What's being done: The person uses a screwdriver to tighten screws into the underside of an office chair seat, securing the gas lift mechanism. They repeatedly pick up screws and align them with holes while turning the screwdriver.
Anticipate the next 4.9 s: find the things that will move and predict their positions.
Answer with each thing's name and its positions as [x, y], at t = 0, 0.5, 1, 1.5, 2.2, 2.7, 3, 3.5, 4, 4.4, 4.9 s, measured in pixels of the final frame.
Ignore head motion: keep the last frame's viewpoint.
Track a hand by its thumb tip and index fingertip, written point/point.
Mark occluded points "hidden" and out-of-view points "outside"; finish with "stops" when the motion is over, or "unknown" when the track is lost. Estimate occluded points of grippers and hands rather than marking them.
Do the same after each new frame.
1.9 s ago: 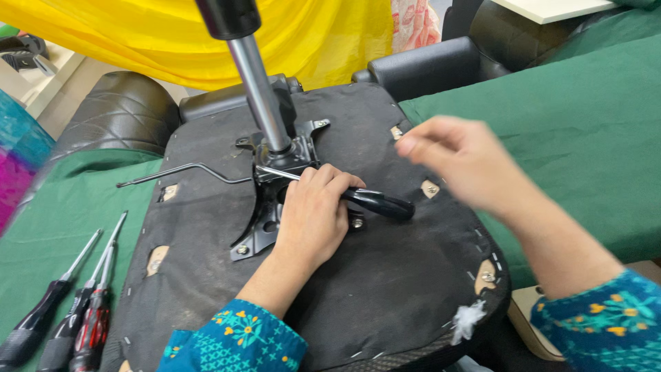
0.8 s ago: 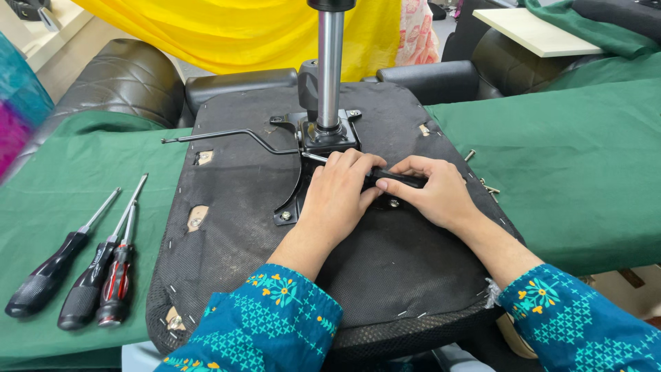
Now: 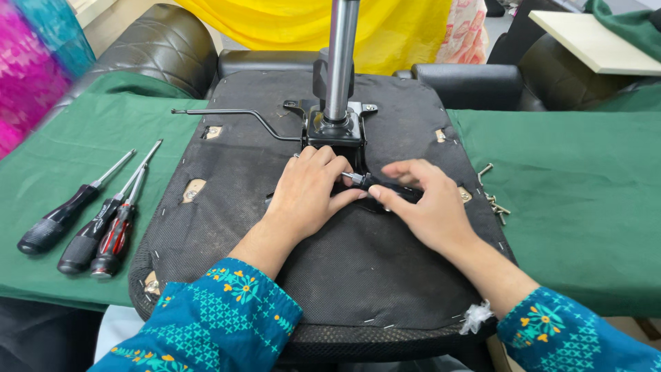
black-handled screwdriver: [370, 182] [374, 179] [370, 176] [372, 176] [370, 177] [372, 178] [377, 184] [383, 211] [295, 291] [300, 301] [293, 274]
small pile of silver screws: [496, 204] [499, 190] [514, 187] [525, 185] [519, 189] [505, 190] [313, 255] stops
handful of silver screws: hidden hidden hidden hidden hidden hidden hidden [620, 107] [567, 78] [603, 56] [505, 102]
left hand: [362, 194]/[344, 179] [366, 190]/[346, 174] [365, 189]/[344, 174] [367, 188]/[346, 174] [366, 189]/[346, 170] [368, 190]/[351, 167] [372, 193]/[351, 178] [378, 221]/[359, 213] [296, 305]/[272, 286] [296, 314]/[273, 296] [288, 288]/[270, 277]
right hand: [378, 193]/[391, 171] [476, 185]/[486, 186] [472, 187]/[476, 159] [548, 154]/[547, 153] [540, 196]/[552, 183] [526, 191]/[537, 175] [508, 194]/[512, 177] [510, 170]/[511, 157] [534, 102]/[559, 68] [563, 72]/[605, 29] [495, 111]/[495, 100]

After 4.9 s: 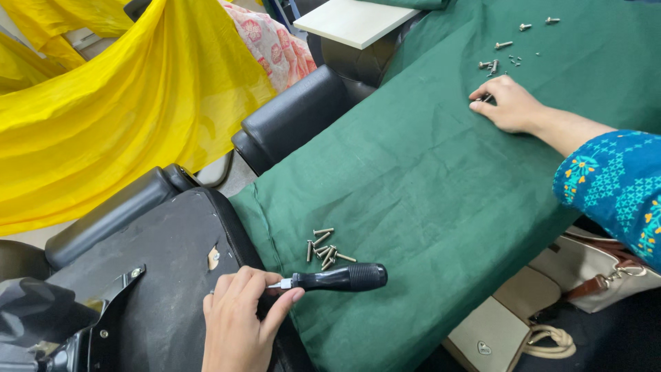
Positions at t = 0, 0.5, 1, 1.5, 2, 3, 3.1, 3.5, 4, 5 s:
black-handled screwdriver: [302, 280] [322, 239] [363, 232] [389, 229] [383, 218] [490, 182] [488, 177] [449, 176] [429, 177] [374, 170]
small pile of silver screws: [325, 251] [325, 251] [425, 198] [475, 192] [481, 215] [481, 215] [481, 215] [481, 215] [481, 215] hidden
handful of silver screws: [483, 98] [398, 179] [444, 185] [489, 192] hidden hidden hidden hidden hidden hidden
silver mounting screw: [388, 203] [388, 203] [388, 203] [388, 203] [388, 203] [388, 203] [388, 203] [354, 251] [342, 258] [318, 246]
left hand: [298, 294]/[279, 286] [318, 249]/[298, 242] [362, 248]/[338, 233] [389, 242]/[364, 225] [378, 231]/[360, 211] [380, 233]/[373, 209] [384, 236]/[378, 215] [384, 229]/[377, 221] stops
right hand: [474, 107]/[473, 97] [398, 184]/[391, 171] [453, 175]/[452, 153] [481, 194]/[495, 173] [390, 238]/[391, 211] [568, 162]/[537, 175] [576, 141]/[557, 150] [496, 117]/[503, 119] [457, 119]/[473, 107] [386, 95]/[396, 77]

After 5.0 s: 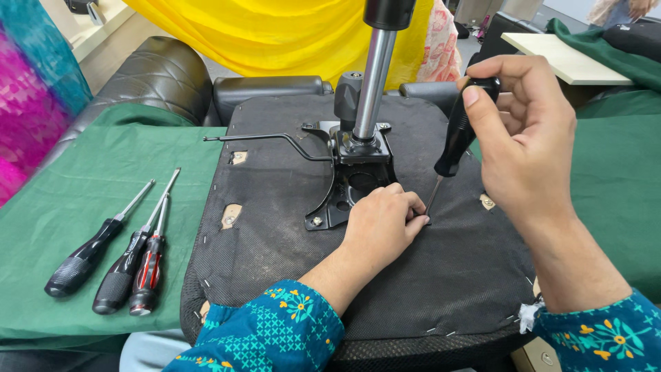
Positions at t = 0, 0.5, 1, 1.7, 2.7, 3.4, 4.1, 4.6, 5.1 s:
black-handled screwdriver: [449, 160] [459, 159] [468, 161] [469, 161] stops
right hand: [472, 89]/[482, 74] [498, 93]/[508, 70] [515, 89]/[522, 70] [529, 98]/[521, 82] [530, 99]/[525, 84] [505, 96]/[525, 87] [532, 90]/[541, 75] [538, 88]/[546, 72] [532, 82]/[538, 72]

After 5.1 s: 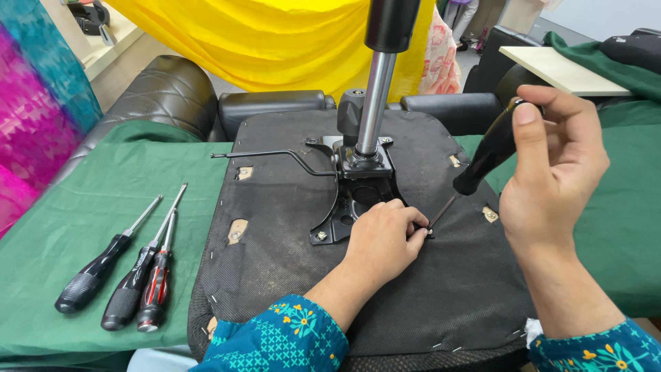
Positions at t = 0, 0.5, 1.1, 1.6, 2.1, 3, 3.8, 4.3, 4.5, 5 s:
right hand: [524, 100]/[530, 90] [518, 105]/[535, 98] [541, 115]/[547, 97] [536, 113]/[554, 92] [531, 113]/[536, 96] [502, 113]/[525, 102] [536, 114]/[534, 101] [536, 122]/[541, 103] [513, 126]/[538, 108] [521, 131]/[541, 113]

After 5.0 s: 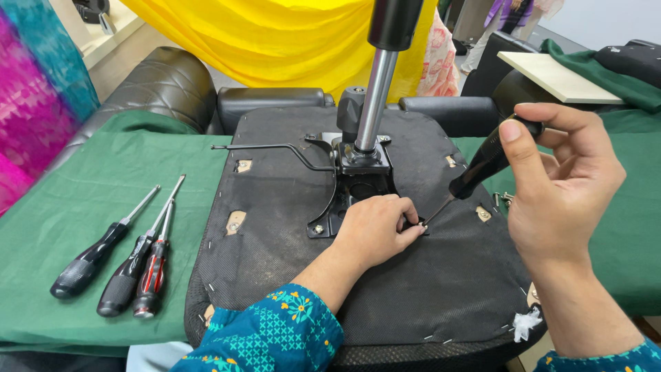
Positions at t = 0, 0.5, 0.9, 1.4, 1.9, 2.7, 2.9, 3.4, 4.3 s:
black-handled screwdriver: [465, 184] [466, 183] [462, 182] [479, 187] [472, 181] [478, 197] [471, 193] [466, 191] [460, 183]
right hand: [510, 129]/[528, 112] [545, 132]/[543, 114] [509, 125]/[536, 119] [541, 140]/[559, 131] [542, 132]/[543, 113] [509, 146]/[536, 134] [506, 138]/[525, 130] [482, 135]/[513, 117] [476, 125]/[497, 104]

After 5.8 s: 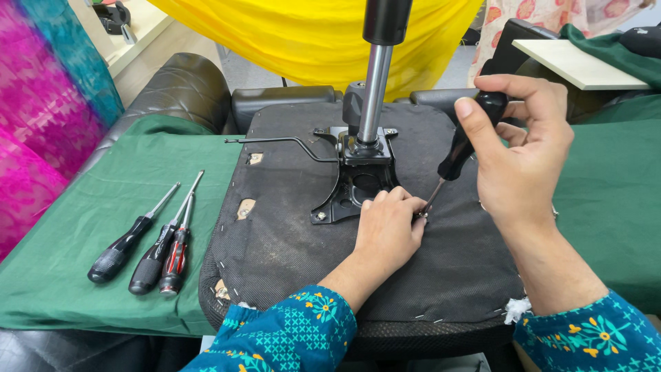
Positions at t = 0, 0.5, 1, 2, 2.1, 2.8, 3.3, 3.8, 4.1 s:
black-handled screwdriver: [452, 164] [454, 166] [457, 165] [467, 164] [461, 166] [464, 163] [457, 163] stops
right hand: [465, 106]/[484, 87] [466, 104]/[484, 80] [497, 95]/[501, 77] [504, 102]/[522, 79] [485, 113]/[512, 88] [513, 99]/[526, 67] [504, 106]/[520, 77] [508, 106]/[517, 77] [485, 103]/[502, 86]

